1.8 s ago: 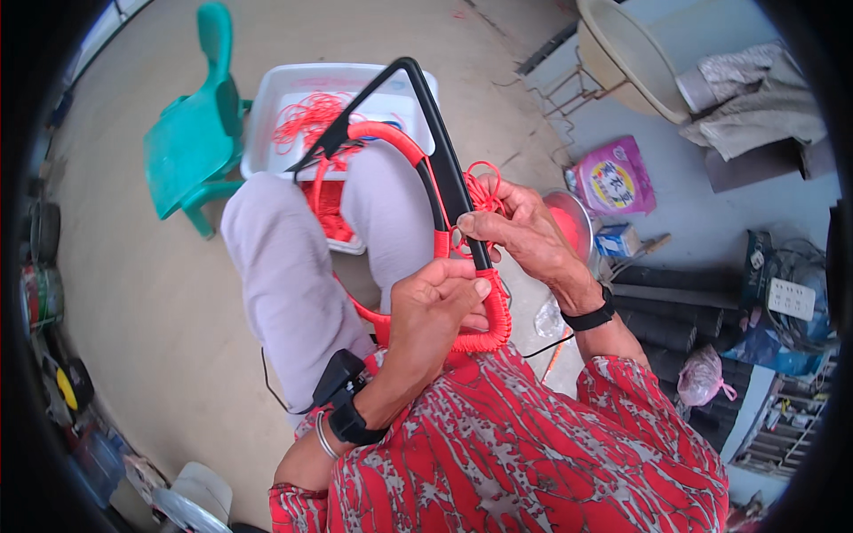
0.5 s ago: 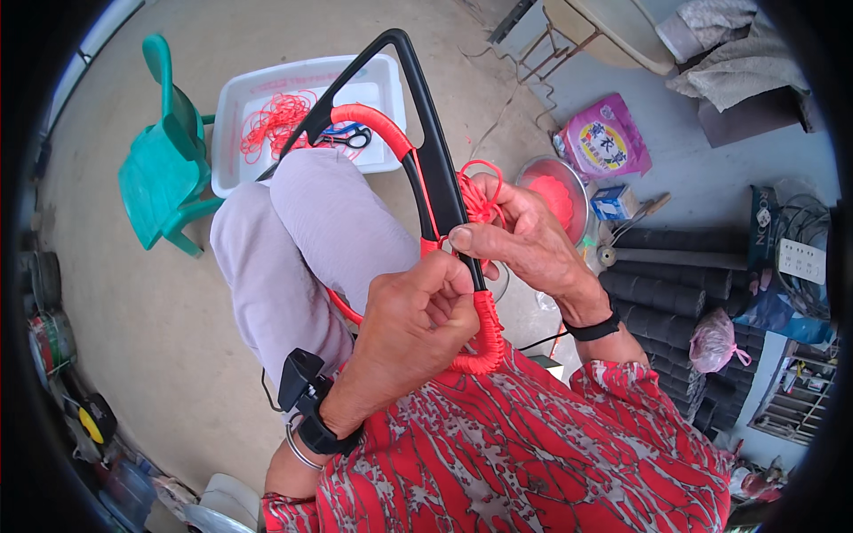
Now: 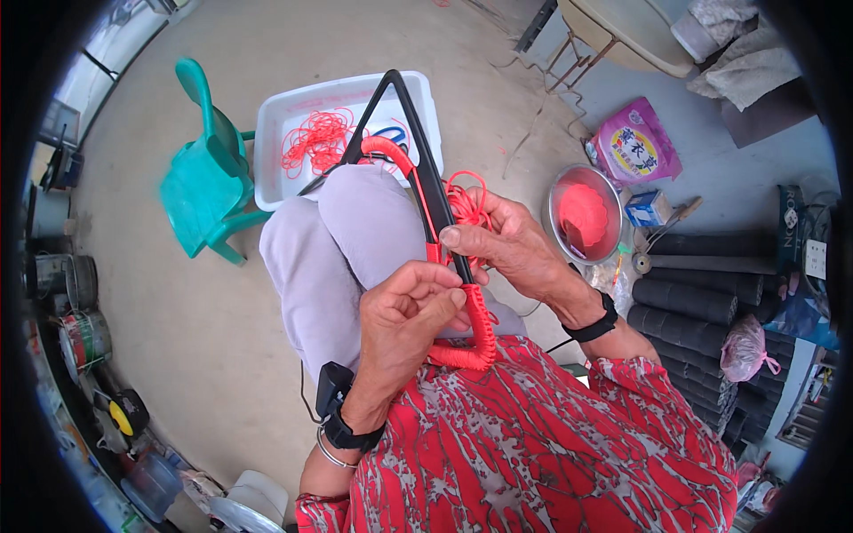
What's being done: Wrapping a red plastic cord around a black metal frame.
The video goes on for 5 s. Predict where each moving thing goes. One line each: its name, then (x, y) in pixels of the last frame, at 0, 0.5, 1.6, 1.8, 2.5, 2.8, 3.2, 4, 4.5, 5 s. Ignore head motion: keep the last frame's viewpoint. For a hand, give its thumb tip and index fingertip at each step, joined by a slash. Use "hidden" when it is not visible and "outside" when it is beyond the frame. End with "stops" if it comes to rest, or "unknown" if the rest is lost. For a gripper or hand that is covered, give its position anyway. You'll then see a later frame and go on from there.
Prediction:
black metal frame with red trim: (432, 197) (382, 223) (359, 230) (355, 231) (371, 228) (348, 230) (343, 231) (375, 217) (385, 205) (413, 215)
bundle of red plastic cord: (467, 207) (449, 265) (443, 297) (443, 309) (447, 297) (452, 292) (456, 328) (475, 304) (463, 256) (474, 262)
left hand: (460, 292)/(456, 280) (415, 323)/(407, 305) (391, 338)/(384, 326) (390, 338)/(387, 331) (395, 346)/(392, 334) (371, 349)/(376, 338) (380, 355)/(379, 339) (396, 336)/(397, 323) (412, 329)/(409, 304) (423, 315)/(421, 291)
right hand: (449, 233)/(442, 219) (437, 312)/(426, 269) (425, 343)/(419, 281) (416, 354)/(414, 291) (422, 333)/(429, 284) (411, 332)/(414, 270) (413, 341)/(400, 298) (423, 315)/(419, 288) (424, 286)/(415, 283) (439, 294)/(436, 290)

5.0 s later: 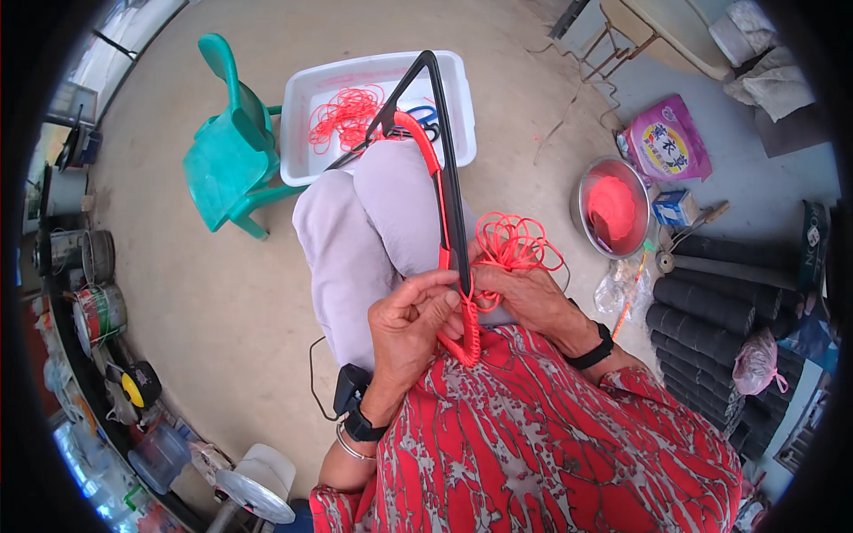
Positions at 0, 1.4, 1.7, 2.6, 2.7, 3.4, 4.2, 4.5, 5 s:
black metal frame with red trim: (450, 193) (426, 179) (418, 169) (439, 178) stops
bundle of red plastic cord: (509, 245) (520, 234) (517, 236) (439, 241) (449, 243) (546, 177) (444, 243) stops
left hand: (455, 296)/(454, 271) (438, 265)/(433, 265) (454, 241)/(451, 246) (424, 286)/(448, 264) (429, 279)/(455, 258) (431, 277)/(429, 269) (443, 278)/(437, 273) (439, 272)/(435, 269) (431, 280)/(427, 261)
right hand: (472, 274)/(469, 270) (518, 274)/(501, 270) (499, 287)/(495, 261) (462, 252)/(442, 224) (451, 257)/(433, 235) (577, 191)/(567, 186) (467, 270)/(458, 258) (464, 278)/(457, 264) (467, 269)/(444, 240)

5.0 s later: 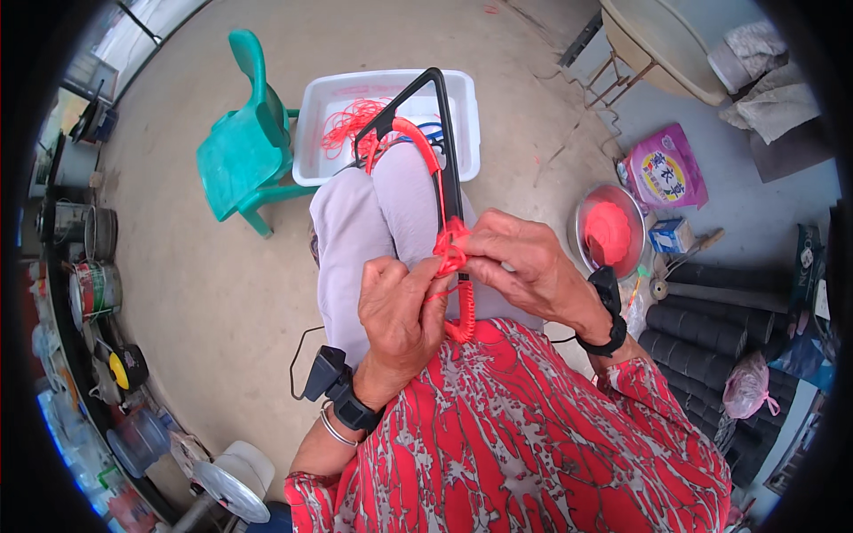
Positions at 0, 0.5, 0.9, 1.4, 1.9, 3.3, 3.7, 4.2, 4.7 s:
black metal frame with red trim: (450, 187) (451, 187) (447, 188) (429, 189) (440, 189) (410, 192) (417, 198) (440, 200) (427, 201)
bundle of red plastic cord: (450, 247) (578, 196) (506, 245) (441, 268) (445, 274) (592, 288) (616, 276) (604, 288) (589, 307)
left hand: (439, 278)/(438, 258) (443, 319)/(454, 309) (437, 288)/(426, 278) (444, 292)/(443, 269) (441, 294)/(440, 265) (423, 261)/(467, 258) (427, 297)/(452, 292) (435, 309)/(456, 313) (437, 303)/(457, 303)
right hand: (474, 271)/(455, 240) (599, 197)/(587, 191) (528, 247)/(522, 239) (465, 283)/(462, 282) (458, 308)/(450, 252) (567, 296)/(580, 299) (588, 279)/(606, 285) (578, 294)/(593, 299) (566, 318)/(578, 323)

